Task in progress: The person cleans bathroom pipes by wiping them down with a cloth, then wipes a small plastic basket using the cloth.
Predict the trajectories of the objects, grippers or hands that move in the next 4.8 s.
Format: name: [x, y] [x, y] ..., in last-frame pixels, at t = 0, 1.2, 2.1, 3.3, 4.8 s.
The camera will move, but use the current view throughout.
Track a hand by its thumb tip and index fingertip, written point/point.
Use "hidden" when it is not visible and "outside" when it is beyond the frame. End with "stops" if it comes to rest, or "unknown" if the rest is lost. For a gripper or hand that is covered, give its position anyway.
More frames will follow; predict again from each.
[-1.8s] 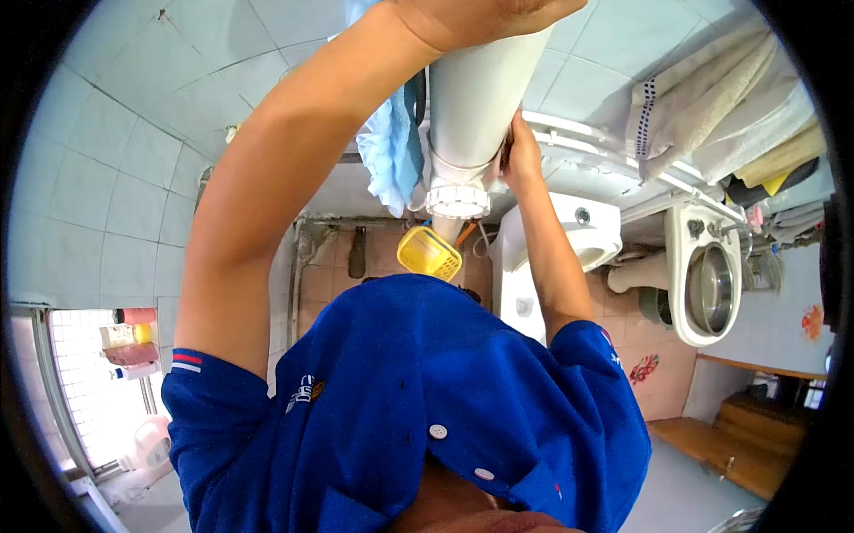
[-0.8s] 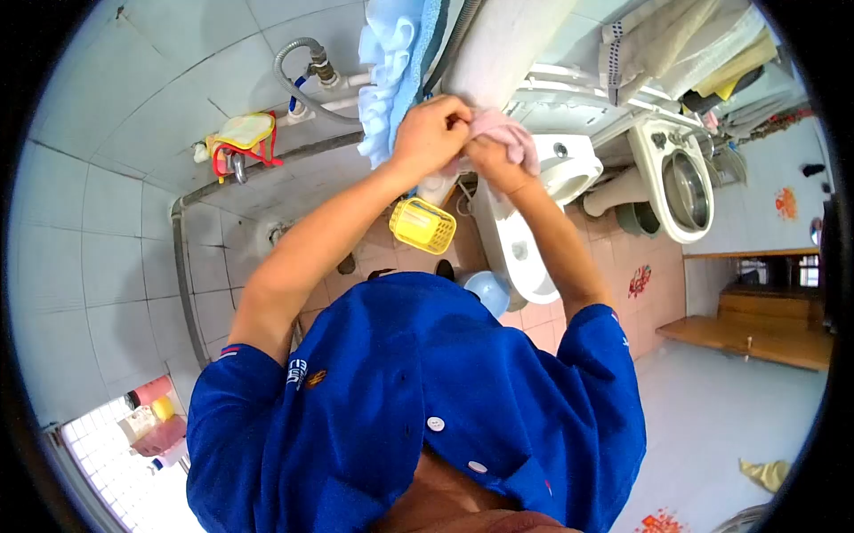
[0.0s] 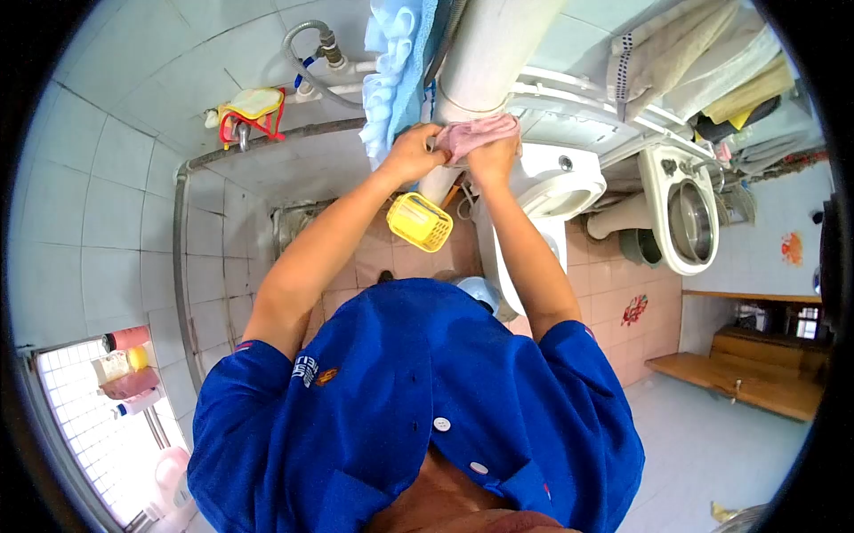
right hand: [468, 127]/[489, 116] [454, 136]/[464, 139] [454, 143]/[469, 142] [452, 138]/[464, 139] [455, 136]/[467, 135]

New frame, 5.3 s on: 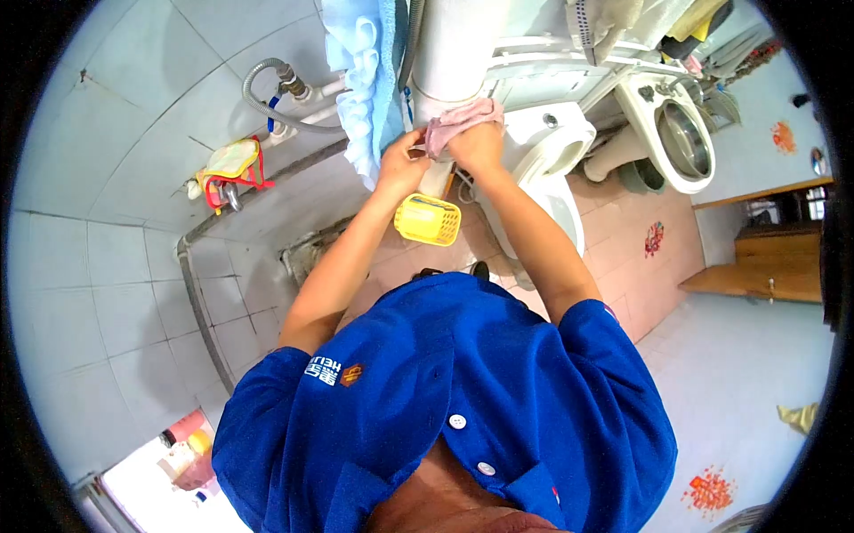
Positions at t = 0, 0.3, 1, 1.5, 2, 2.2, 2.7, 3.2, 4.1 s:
pink cloth: [460, 124] [460, 124] [482, 130] [461, 127] [461, 135] [449, 137] [452, 140] [457, 137] [463, 138]
left hand: [432, 159]/[430, 132] [427, 158]/[417, 132] [428, 149]/[410, 135] [413, 126]/[413, 121] [430, 129]/[420, 124] [412, 132]/[410, 134] [410, 140]/[407, 141] [425, 135]/[419, 137] [429, 133]/[420, 137]
right hand: [447, 120]/[457, 112] [463, 119]/[462, 116] [477, 138]/[480, 116] [481, 144]/[482, 124] [478, 142]/[484, 117] [475, 131]/[481, 115] [478, 125]/[478, 111] [480, 121]/[481, 117] [481, 124]/[479, 122]

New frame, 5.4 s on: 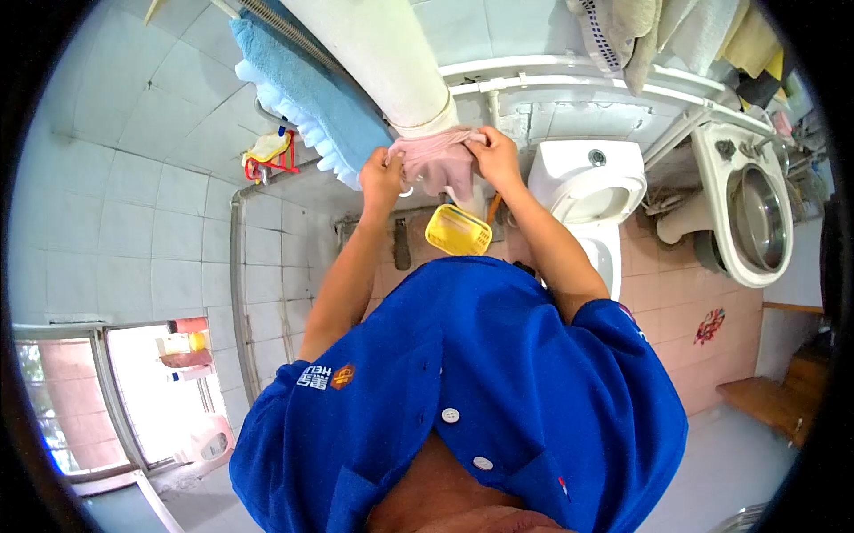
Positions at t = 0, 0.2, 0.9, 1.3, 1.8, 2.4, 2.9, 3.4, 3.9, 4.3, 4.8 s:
pink cloth: [439, 160] [462, 145] [456, 136] [469, 134] [474, 136] [466, 177] [449, 199] [441, 201] [456, 199] [458, 198] [454, 204]
left hand: [401, 155]/[396, 162] [436, 157]/[428, 157] [401, 140]/[409, 134] [401, 146]/[405, 141] [400, 147]/[403, 138] [405, 143]/[408, 135] [403, 161]/[419, 162] [410, 181]/[429, 181] [409, 180]/[417, 173] [393, 163]/[403, 154] [402, 158]/[409, 157]
right hand: [468, 140]/[473, 133] [489, 126]/[485, 122] [440, 124]/[447, 103] [456, 118]/[455, 109] [455, 106]/[446, 97] [472, 144]/[455, 139] [465, 170]/[438, 163] [462, 171]/[431, 169] [463, 168]/[445, 167] [459, 179]/[450, 173] [454, 180]/[441, 173]

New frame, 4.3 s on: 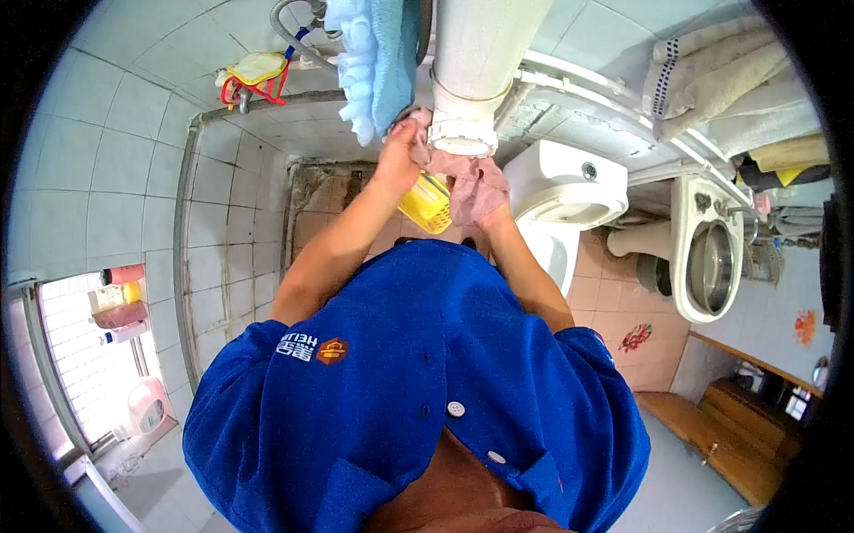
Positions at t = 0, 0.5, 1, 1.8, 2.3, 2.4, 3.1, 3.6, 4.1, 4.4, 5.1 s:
pink cloth: [467, 180] [464, 186] [461, 185] [527, 156] [523, 100] [522, 76] [516, 77] [512, 68] [518, 78] [519, 83] [509, 73]
left hand: [406, 122]/[416, 116] [419, 121]/[427, 122] [426, 139]/[432, 135] [470, 163]/[474, 157] [510, 157]/[515, 152] [508, 156]/[512, 149] [503, 154]/[503, 147] [504, 155]/[499, 148] [506, 155]/[498, 149] [503, 156]/[502, 149] [498, 152]/[494, 149]
right hand: [477, 161]/[467, 152] [471, 162]/[460, 149] [482, 154]/[463, 143] [541, 147]/[526, 133] [531, 102]/[523, 80] [529, 93]/[522, 68] [522, 83]/[505, 71] [522, 69]/[504, 63] [528, 63]/[508, 51] [528, 73]/[524, 57] [520, 68]/[508, 50]

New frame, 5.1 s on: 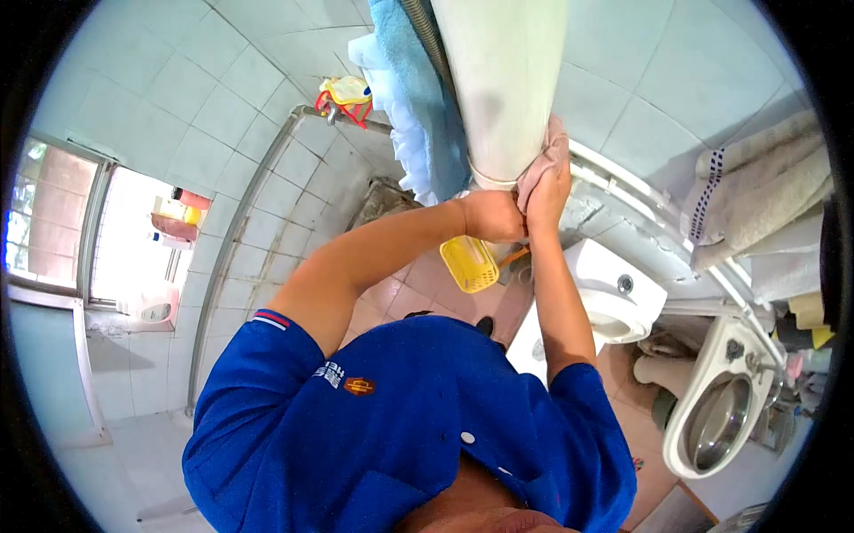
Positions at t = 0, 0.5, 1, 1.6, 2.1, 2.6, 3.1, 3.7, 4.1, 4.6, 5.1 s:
pink cloth: [542, 161] [544, 157] [544, 173] [597, 177] [641, 182] [637, 185] [593, 160] [604, 174] [568, 141] [629, 191] [633, 186]
left hand: [510, 233]/[508, 229] [511, 231]/[512, 226] [516, 235]/[514, 230] [516, 237]/[513, 232] [515, 238]/[515, 233] [516, 237]/[514, 231] [518, 236]/[515, 231] [517, 236]/[514, 231] [517, 236]/[515, 231] [517, 239]/[513, 231] [374, 507]/[444, 498]
right hand: [550, 158]/[549, 138] [549, 162]/[549, 141] [553, 169]/[543, 162] [536, 129]/[533, 125] [631, 193]/[637, 179] [626, 197]/[635, 175] [577, 183]/[584, 156] [596, 182]/[605, 159] [552, 162]/[556, 139] [623, 196]/[636, 178] [620, 195]/[634, 176]

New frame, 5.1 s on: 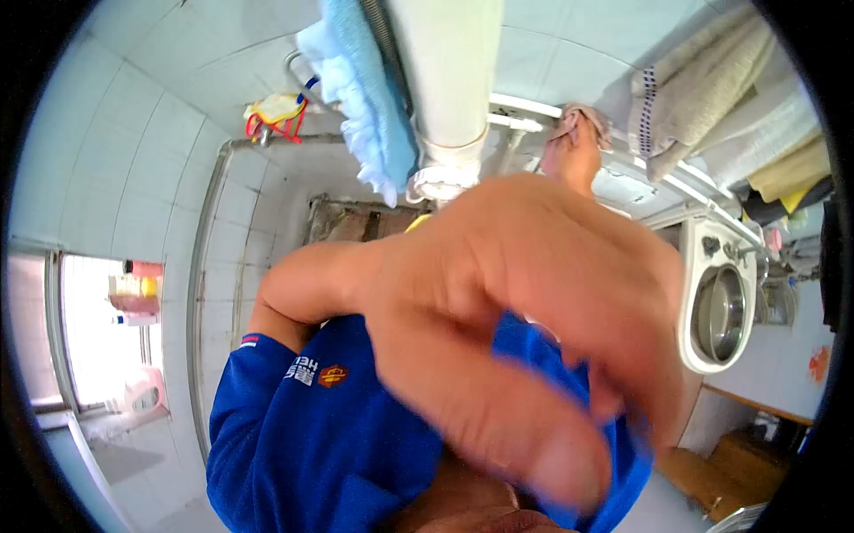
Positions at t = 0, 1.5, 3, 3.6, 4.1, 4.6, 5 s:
pink cloth: [576, 123] hidden [570, 129] [538, 110] [553, 110] [596, 155] [507, 129]
left hand: [592, 433]/[620, 395] outside outside [511, 197]/[517, 189] [479, 196]/[488, 193] stops
right hand: [567, 134]/[575, 113] [565, 133]/[575, 112] [566, 137]/[576, 113] [531, 122]/[531, 100] [530, 124]/[529, 103] [595, 159]/[602, 148] [507, 144]/[502, 126]

